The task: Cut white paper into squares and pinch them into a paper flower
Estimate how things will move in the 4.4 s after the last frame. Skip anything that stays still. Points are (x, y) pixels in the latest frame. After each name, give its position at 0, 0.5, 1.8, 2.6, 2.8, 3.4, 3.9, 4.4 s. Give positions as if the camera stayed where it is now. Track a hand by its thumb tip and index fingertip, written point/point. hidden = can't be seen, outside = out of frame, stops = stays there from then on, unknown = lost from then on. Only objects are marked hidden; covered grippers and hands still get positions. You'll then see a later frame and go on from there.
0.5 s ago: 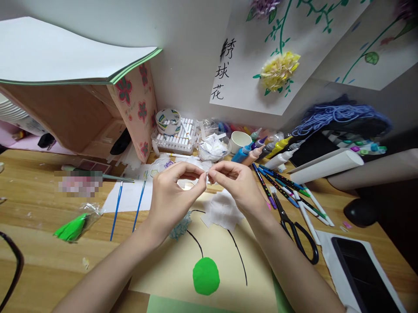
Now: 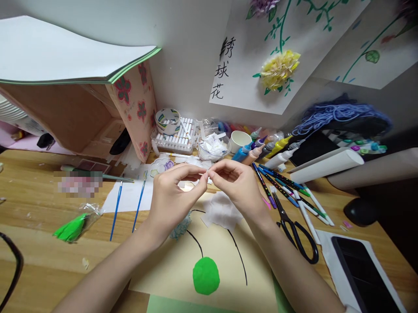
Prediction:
small white paper square: (208, 173) (205, 170) (220, 194) (220, 196) (220, 196) (219, 196) (219, 196) hidden
small white paper square: hidden hidden hidden hidden hidden (198, 175) (198, 176) (209, 181)
left hand: (206, 177)/(209, 175) (198, 173)/(199, 175) (190, 168)/(191, 162) (191, 171)/(195, 169) (190, 170)/(195, 169) (195, 174)/(198, 177) (195, 175)/(198, 178) (205, 182)/(206, 186)
right hand: (208, 173)/(209, 174) (211, 174)/(213, 175) (233, 196)/(227, 198) (231, 199)/(227, 197) (231, 200)/(226, 199) (230, 199)/(225, 198) (230, 200)/(224, 198) (228, 188)/(225, 189)

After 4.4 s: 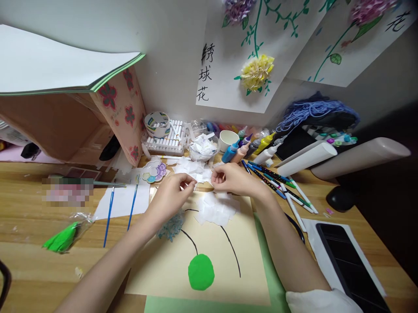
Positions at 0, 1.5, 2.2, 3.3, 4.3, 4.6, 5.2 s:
small white paper square: (199, 181) (201, 177) (200, 178) (198, 178) (197, 177) (196, 174) (192, 169)
left hand: (195, 182)/(197, 186) (197, 181)/(197, 181) (195, 180)/(196, 181) (193, 180)/(193, 184) (194, 179)/(195, 184) (186, 173)/(189, 179) (182, 169)/(184, 175)
right hand: (218, 186)/(215, 187) (206, 182)/(206, 182) (207, 180)/(206, 181) (199, 178)/(197, 177) (200, 177)/(201, 180) (203, 176)/(205, 178) (200, 169)/(201, 170)

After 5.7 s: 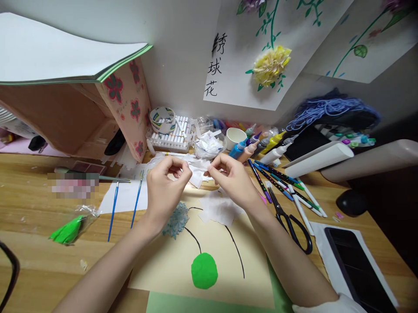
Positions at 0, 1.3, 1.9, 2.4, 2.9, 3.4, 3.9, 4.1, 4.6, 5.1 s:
left hand: (186, 166)/(188, 171) (197, 170)/(196, 168) (195, 172)/(197, 172) (202, 176)/(203, 173) (199, 174)/(201, 173) (201, 168)/(202, 171) (191, 161)/(192, 168) (188, 160)/(189, 166) (190, 160)/(191, 166) (194, 163)/(197, 166)
right hand: (209, 167)/(211, 172) (202, 173)/(193, 162) (200, 173)/(194, 167) (203, 170)/(201, 172) (204, 170)/(199, 171) (204, 170)/(200, 169) (212, 159)/(212, 166) (216, 157)/(214, 163) (208, 164)/(203, 160) (201, 169)/(193, 166)

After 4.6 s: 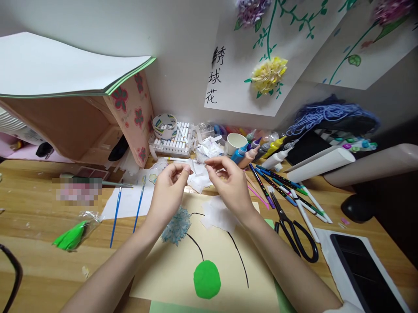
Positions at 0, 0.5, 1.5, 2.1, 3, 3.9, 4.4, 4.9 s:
small white paper square: (198, 168) (199, 175) (207, 165) (217, 201) (213, 204) (212, 203) (212, 203) hidden
left hand: (192, 166)/(193, 171) (196, 169)/(199, 171) (193, 168)/(194, 174) (184, 173)/(186, 170) (188, 172)/(193, 168) (196, 178)/(201, 179) unknown
right hand: (209, 169)/(205, 165) (203, 175)/(195, 172) (220, 160)/(219, 165) (225, 200)/(222, 201) (224, 202)/(221, 205) (223, 202)/(219, 205) (222, 200)/(221, 205) (211, 181)/(213, 185)

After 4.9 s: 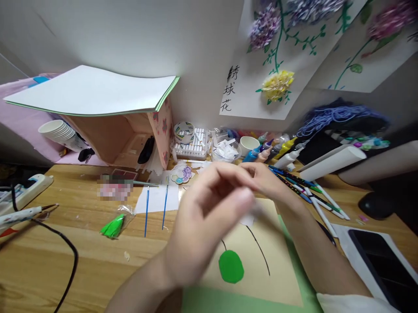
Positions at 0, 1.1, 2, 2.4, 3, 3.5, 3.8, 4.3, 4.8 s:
right hand: (233, 177)/(234, 181) (233, 177)/(236, 180) (232, 175)/(226, 175) (233, 176)/(228, 176) (229, 175)/(229, 175) (232, 168)/(234, 174) (232, 168)/(235, 175) (227, 175)/(229, 181) (235, 170)/(242, 183)

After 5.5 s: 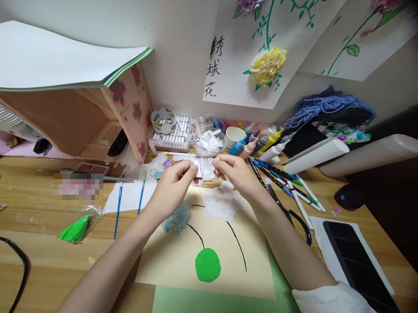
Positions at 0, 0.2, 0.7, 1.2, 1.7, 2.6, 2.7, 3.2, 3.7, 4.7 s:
small white paper square: (205, 169) (210, 155) hidden hidden hidden hidden hidden hidden hidden hidden
small white paper square: hidden hidden (198, 162) (197, 168) (189, 163) (191, 158) (191, 159) (191, 163) (197, 163) (196, 156)
left hand: (198, 165)/(197, 181) (197, 165)/(196, 180) (197, 167)/(197, 178) (194, 166)/(194, 176) (188, 161)/(188, 171) (192, 161)/(188, 160) (190, 162)/(187, 160) (189, 163)/(188, 163) (198, 165)/(194, 163) (187, 159)/(186, 167)
right hand: (211, 159)/(219, 174) (216, 151)/(218, 163) (204, 159)/(198, 153) (203, 169)/(203, 170) (223, 141)/(219, 133) (195, 166)/(185, 162) (195, 166)/(186, 162) (195, 166)/(188, 164) (198, 165)/(196, 166) (204, 156)/(206, 159)

